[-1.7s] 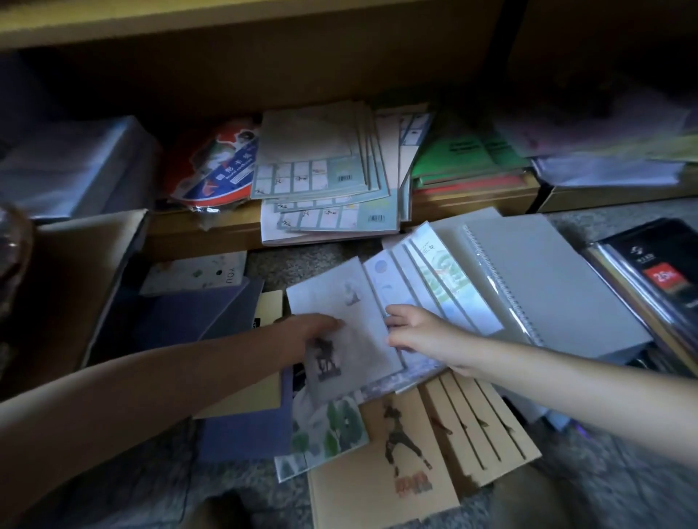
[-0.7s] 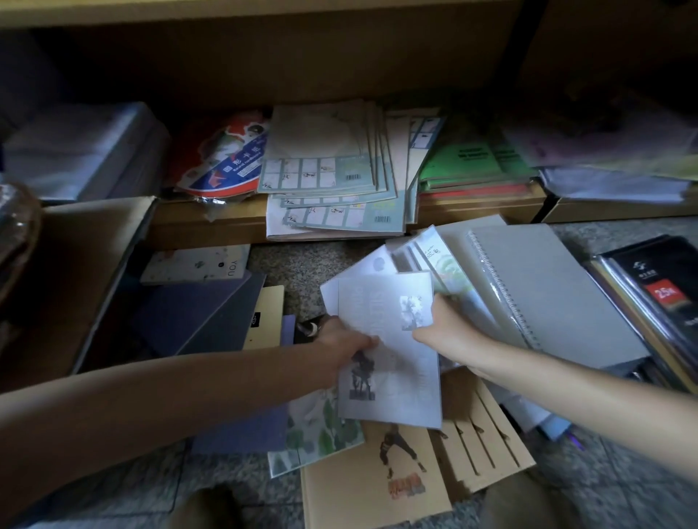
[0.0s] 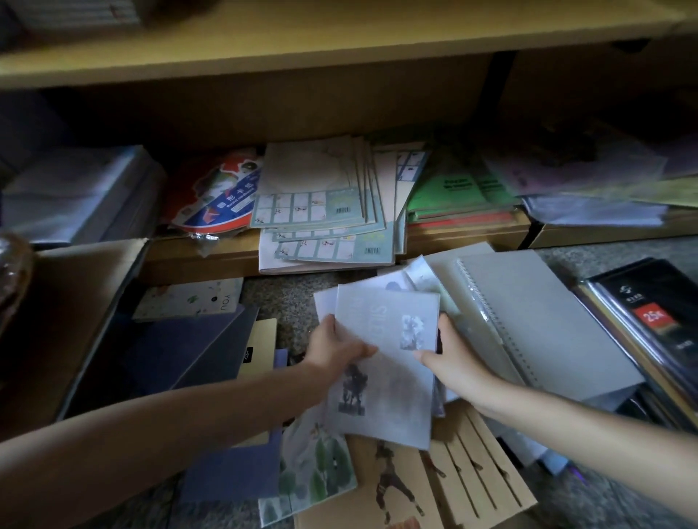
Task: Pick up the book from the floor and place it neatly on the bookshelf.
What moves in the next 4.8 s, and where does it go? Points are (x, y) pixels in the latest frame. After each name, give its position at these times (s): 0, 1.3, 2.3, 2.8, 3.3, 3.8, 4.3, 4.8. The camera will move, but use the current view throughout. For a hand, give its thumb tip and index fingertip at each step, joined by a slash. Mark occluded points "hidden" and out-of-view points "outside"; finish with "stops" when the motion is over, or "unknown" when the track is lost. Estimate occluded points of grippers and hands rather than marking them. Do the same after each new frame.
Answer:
grey books with tree cover: (384, 363) (220, 19) outside outside stops
grey books with tree cover: (354, 286) (354, 286) (354, 286) (354, 286) (354, 286) (392, 350) (393, 351) (390, 344)
left hand: (378, 342)/(354, 322) (97, 3)/(133, 27) outside (164, 19)/(162, 1) (329, 197)/(330, 177) (377, 353)/(339, 325) (379, 344)/(348, 327) (360, 318)/(354, 299)
right hand: (416, 349)/(418, 323) outside/(238, 14) (258, 65)/(244, 9) (261, 74)/(247, 16) (382, 190)/(365, 185) (444, 336)/(430, 319) (428, 355)/(428, 326) (421, 347)/(428, 310)

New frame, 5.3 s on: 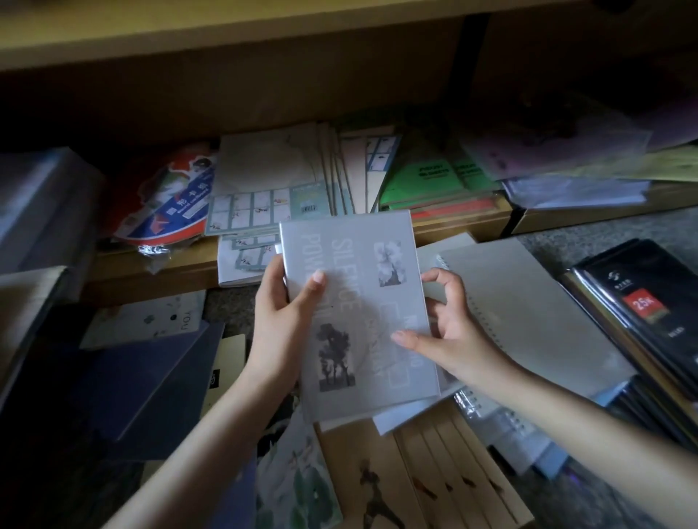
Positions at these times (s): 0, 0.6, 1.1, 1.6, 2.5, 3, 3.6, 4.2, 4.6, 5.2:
grey books with tree cover: (360, 316) (403, 232) outside outside outside stops
book with pavilion landscape cover: (409, 412) (409, 412) (409, 412) (409, 412) (409, 412) (409, 412) (409, 412) (405, 423) (387, 304) outside
left hand: (323, 272)/(321, 255) (380, 285)/(360, 249) outside outside outside outside (320, 437)/(317, 421) (304, 468)/(335, 428) (336, 384)/(392, 328) (17, 138)/(46, 101)
right hand: (389, 337)/(416, 283) (446, 240)/(460, 183) outside outside outside (192, 152)/(118, 99) (461, 360)/(457, 335) (431, 354)/(430, 358) (461, 279)/(421, 256) (206, 133)/(198, 86)

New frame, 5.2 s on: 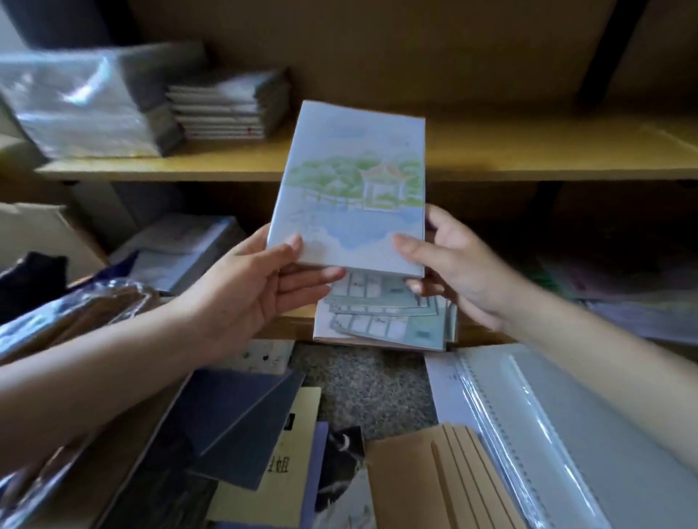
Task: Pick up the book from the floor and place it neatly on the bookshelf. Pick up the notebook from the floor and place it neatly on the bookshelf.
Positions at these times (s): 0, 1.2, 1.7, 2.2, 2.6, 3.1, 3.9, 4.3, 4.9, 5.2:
book with pavilion landscape cover: (351, 190) (230, 74) (226, 80) stops
brown Kakashi notebook: (404, 485) (404, 485) (404, 485) (404, 485) (404, 485) (404, 485) outside outside (514, 376) (474, 272)
left hand: (296, 231)/(314, 216) (279, 113)/(270, 69) (300, 145)/(292, 110) (378, 410)/(365, 375) (402, 517)/(398, 472) (403, 519)/(399, 467) (404, 513)/(400, 465) outside/(371, 490) (461, 425)/(448, 396) (418, 337)/(409, 301)
right hand: (385, 241)/(380, 213) (347, 206)/(330, 142) (352, 213)/(333, 148) (418, 369)/(401, 334) outside/(498, 483) outside/(456, 479) outside/(435, 497) (471, 523)/(453, 476) (551, 371)/(548, 330) (533, 325)/(533, 287)

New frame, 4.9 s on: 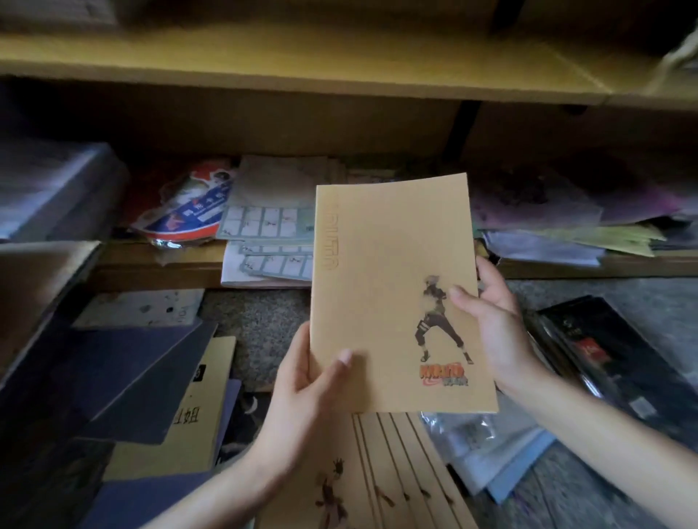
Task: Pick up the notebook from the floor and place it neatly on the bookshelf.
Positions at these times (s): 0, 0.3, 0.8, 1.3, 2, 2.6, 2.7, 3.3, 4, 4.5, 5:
brown Kakashi notebook: (398, 294) (357, 189) (235, 55) outside outside (197, 26) stops
brown Sakura notebook: (316, 474) (316, 474) (316, 474) (316, 474) (316, 474) (316, 474) (316, 474) (316, 474) (310, 505) (326, 490) (344, 417)
left hand: (357, 350)/(348, 324) (305, 264)/(295, 225) (140, 62)/(162, 55) (242, 88)/(218, 30) (236, 46)/(211, 43) (293, 277)/(266, 240) (313, 343)/(290, 298) (353, 436)/(323, 368) (351, 427)/(322, 370) (336, 375)/(335, 368) (344, 332)/(337, 316)
right hand: (445, 291)/(445, 254) (427, 247)/(431, 211) (320, 92)/(322, 89) (292, 71)/(276, 12) (280, 114)/(253, 37) (320, 276)/(296, 253) (337, 346)/(321, 320) (355, 440)/(352, 416) (355, 451)/(352, 421) (353, 451)/(371, 401) (360, 416)/(366, 386)

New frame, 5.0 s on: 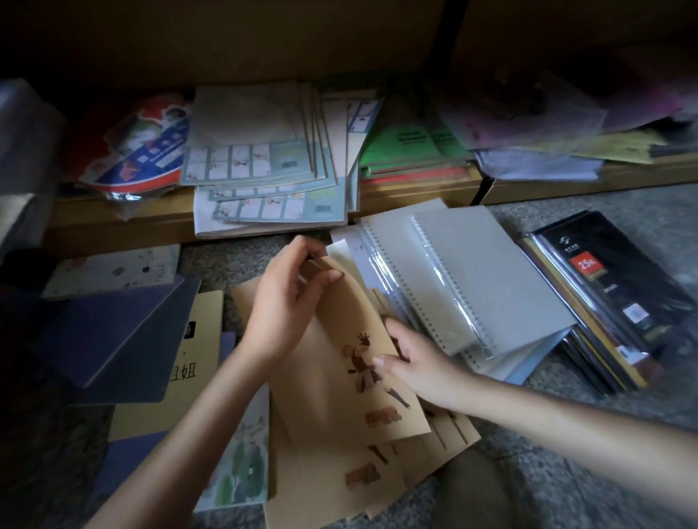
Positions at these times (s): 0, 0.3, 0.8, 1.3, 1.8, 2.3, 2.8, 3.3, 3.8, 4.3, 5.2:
brown Sakura notebook: (344, 354) (365, 272) (336, 72) outside outside outside outside outside stops
brown Sakura notebook: (327, 474) (327, 474) (327, 474) (327, 474) (327, 474) (327, 474) (327, 474) (327, 474) (327, 474) (325, 429) (351, 401)
left hand: (335, 269)/(325, 252) (321, 249)/(258, 195) (250, 174)/(262, 170) outside outside outside outside (173, 2)/outside (335, 371)/(316, 298) (327, 375)/(306, 315) (338, 331)/(327, 312)
right hand: (361, 353)/(364, 323) (417, 278)/(413, 247) (413, 154)/(402, 133) outside outside outside outside (287, 84)/(255, 34) (377, 342)/(361, 333) (350, 368)/(351, 366) (348, 383)/(375, 386)

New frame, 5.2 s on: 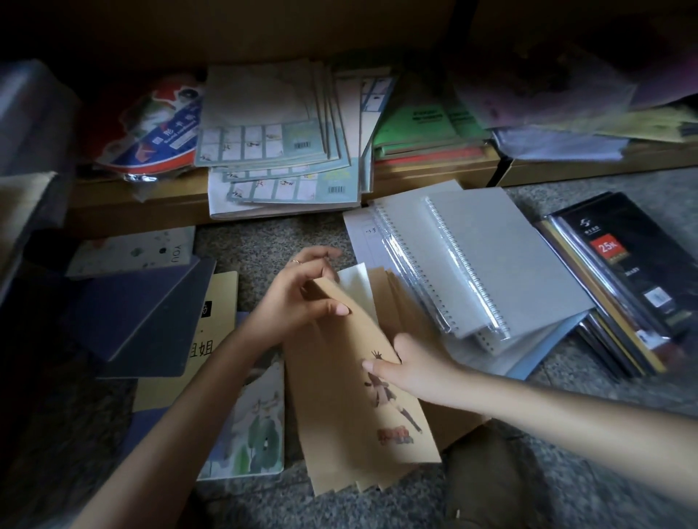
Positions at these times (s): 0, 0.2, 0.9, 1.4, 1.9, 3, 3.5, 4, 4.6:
brown Sakura notebook: (365, 376) (373, 331) (392, 193) outside outside outside outside hidden hidden
brown Naruto notebook with orange figure: hidden (330, 455) (330, 455) (330, 455) (330, 455) (330, 455) (330, 455) (330, 455) (357, 378)
left hand: (352, 309)/(342, 291) (358, 269)/(323, 209) (319, 215)/(343, 217) outside outside outside (328, 270)/(326, 210) (324, 368)/(320, 290) (324, 328)/(306, 305)
right hand: (361, 362)/(387, 365) (374, 323)/(389, 331) (431, 196)/(441, 159) (383, 91)/(379, 64) outside outside (393, 186)/(370, 175) (370, 330)/(372, 307) (357, 325)/(362, 309)

